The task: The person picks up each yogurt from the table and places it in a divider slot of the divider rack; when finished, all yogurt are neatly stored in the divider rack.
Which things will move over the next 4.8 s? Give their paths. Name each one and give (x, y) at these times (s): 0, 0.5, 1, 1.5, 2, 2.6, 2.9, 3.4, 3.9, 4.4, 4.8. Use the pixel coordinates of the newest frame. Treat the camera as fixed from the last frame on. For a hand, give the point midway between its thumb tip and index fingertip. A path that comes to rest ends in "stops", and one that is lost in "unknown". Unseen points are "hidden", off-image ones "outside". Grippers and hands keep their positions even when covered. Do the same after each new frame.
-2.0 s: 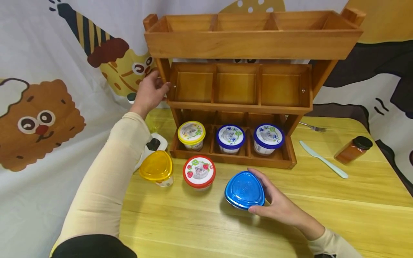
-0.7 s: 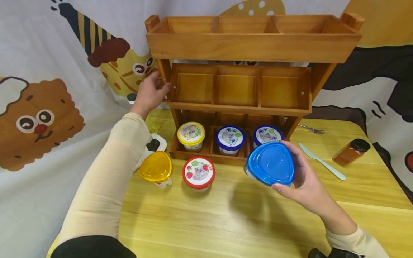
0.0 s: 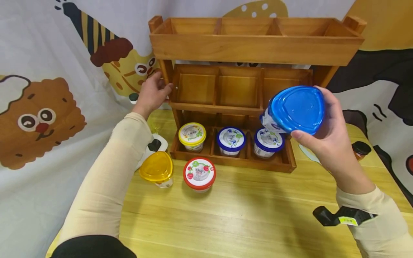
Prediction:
yogurt cup with blue triangular lid: (295, 111) (299, 89) (291, 87) (289, 87) (288, 88) stops
right hand: (305, 111) (310, 88) (300, 85) (298, 85) (298, 85) (303, 85) (314, 87) (326, 88) (275, 120) (231, 144) (216, 160)

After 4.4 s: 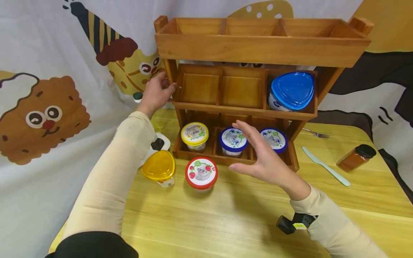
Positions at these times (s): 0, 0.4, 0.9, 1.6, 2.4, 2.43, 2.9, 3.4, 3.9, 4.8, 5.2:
strawberry yogurt cup with red-rimmed lid: (201, 174) (201, 174) (201, 174) (202, 173) (203, 171) (203, 170) (211, 156) (218, 130) (229, 104) (239, 83) (237, 84)
right hand: (233, 145) (219, 160) (211, 171) (206, 173) (208, 172) (208, 171) (215, 157) (224, 132) (234, 105) (244, 83) (242, 85)

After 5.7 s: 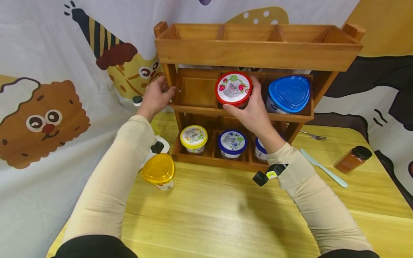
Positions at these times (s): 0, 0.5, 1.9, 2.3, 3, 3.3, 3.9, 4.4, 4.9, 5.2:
yogurt cup with yellow triangular lid: (159, 171) (159, 171) (159, 171) (159, 171) (159, 171) (159, 169) (159, 169) (159, 170) (172, 166) (184, 165)
right hand: (239, 90) (240, 91) (211, 126) (186, 146) (171, 164) (166, 166) (163, 167) (163, 167) (177, 165) (188, 163)

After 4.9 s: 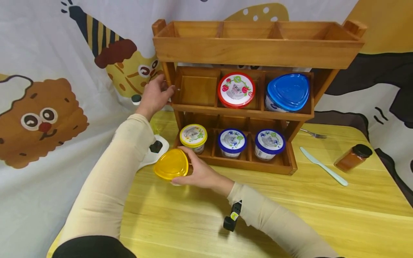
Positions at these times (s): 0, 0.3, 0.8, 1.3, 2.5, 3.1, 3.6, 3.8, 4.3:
yogurt cup with yellow triangular lid: (172, 166) (183, 164) (190, 143) (187, 107) (183, 84) (186, 84) (186, 85) (185, 86) (184, 87)
right hand: (176, 164) (187, 162) (195, 141) (194, 105) (189, 82) (190, 82) (191, 83) (192, 84) (191, 89)

